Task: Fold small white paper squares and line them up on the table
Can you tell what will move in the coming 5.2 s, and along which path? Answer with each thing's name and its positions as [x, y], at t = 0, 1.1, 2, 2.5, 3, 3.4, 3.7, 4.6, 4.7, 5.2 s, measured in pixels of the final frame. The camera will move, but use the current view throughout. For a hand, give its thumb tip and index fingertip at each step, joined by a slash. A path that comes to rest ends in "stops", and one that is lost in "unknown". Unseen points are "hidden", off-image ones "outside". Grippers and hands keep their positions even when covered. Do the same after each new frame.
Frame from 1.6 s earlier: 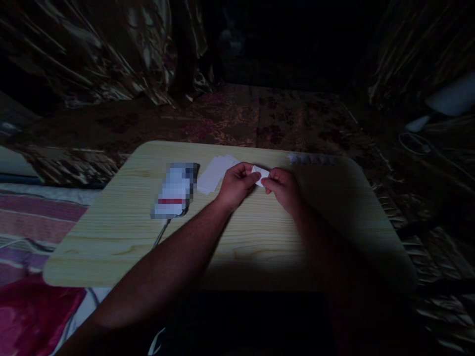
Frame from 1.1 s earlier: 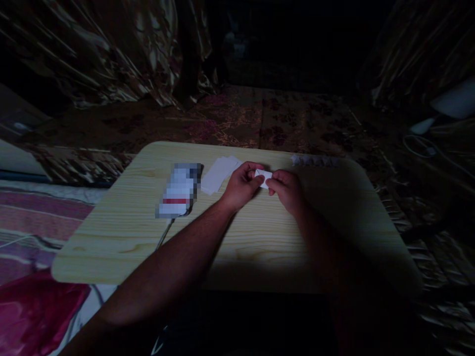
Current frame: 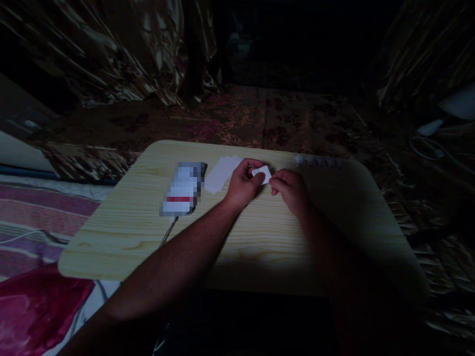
left hand: [267, 175]/[261, 167] [270, 179]/[265, 163] [270, 178]/[263, 165] [271, 178]/[263, 166] [271, 178]/[262, 166] [272, 178]/[263, 167] [273, 178]/[264, 170] [267, 179]/[264, 182] stops
right hand: [270, 181]/[271, 184] [272, 174]/[273, 180] [269, 180]/[274, 176] [270, 179]/[274, 175] [271, 179]/[273, 175] [270, 178]/[272, 175] [271, 177]/[272, 179] [272, 179]/[268, 181] [272, 179]/[267, 182] [271, 178]/[265, 183]

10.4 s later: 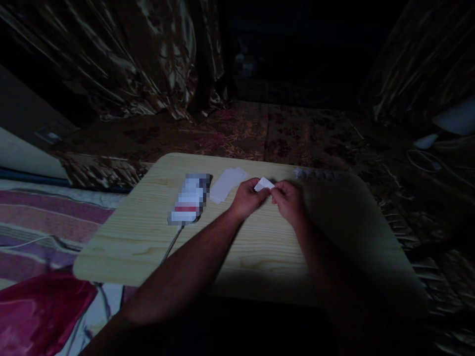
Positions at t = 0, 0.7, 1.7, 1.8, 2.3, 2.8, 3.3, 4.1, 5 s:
small folded white paper: [264, 184] [264, 182] [269, 179] [269, 172] [264, 166] [263, 163] [262, 164] [264, 169] [267, 174]
left hand: [271, 190]/[267, 191] [271, 190]/[267, 191] [272, 177]/[269, 180] [272, 171]/[269, 174] [268, 163]/[264, 168] [267, 164]/[265, 168] [266, 163]/[264, 167] [266, 163]/[262, 168] [269, 170]/[267, 172]
right hand: [272, 190]/[272, 192] [270, 189]/[270, 192] [275, 184]/[274, 185] [274, 177]/[273, 180] [268, 167]/[269, 170] [268, 165]/[269, 168] [267, 164]/[268, 169] [267, 167]/[267, 166] [271, 166]/[271, 167]

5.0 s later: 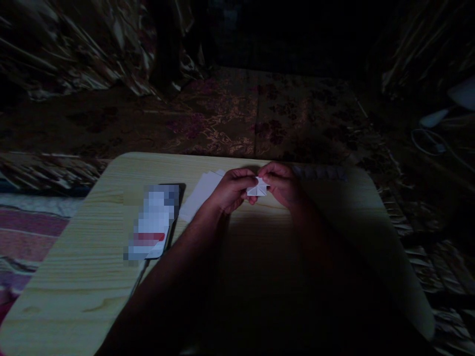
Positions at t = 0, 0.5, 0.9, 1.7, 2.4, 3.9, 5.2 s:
small folded white paper: [257, 188] [259, 191] [260, 192] [261, 190] [261, 190] [251, 170] [250, 166]
left hand: [260, 182]/[257, 183] [262, 185]/[258, 186] [263, 185]/[259, 187] [263, 184]/[258, 186] [262, 185]/[259, 186] [257, 175]/[249, 164] [258, 173]/[247, 159]
right hand: [262, 177]/[262, 176] [261, 179]/[262, 178] [259, 178]/[261, 178] [259, 176]/[259, 177] [258, 176]/[258, 177] [260, 172]/[262, 167] [257, 175]/[259, 164]

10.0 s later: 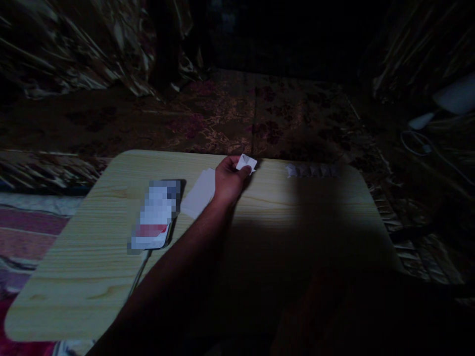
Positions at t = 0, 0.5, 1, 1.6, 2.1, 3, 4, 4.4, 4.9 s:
left hand: [252, 168]/[246, 161] [251, 167]/[245, 161] [250, 168]/[243, 161] [251, 171]/[244, 161] [250, 169]/[247, 160] [245, 161]/[245, 160] [251, 167]/[249, 163] stops

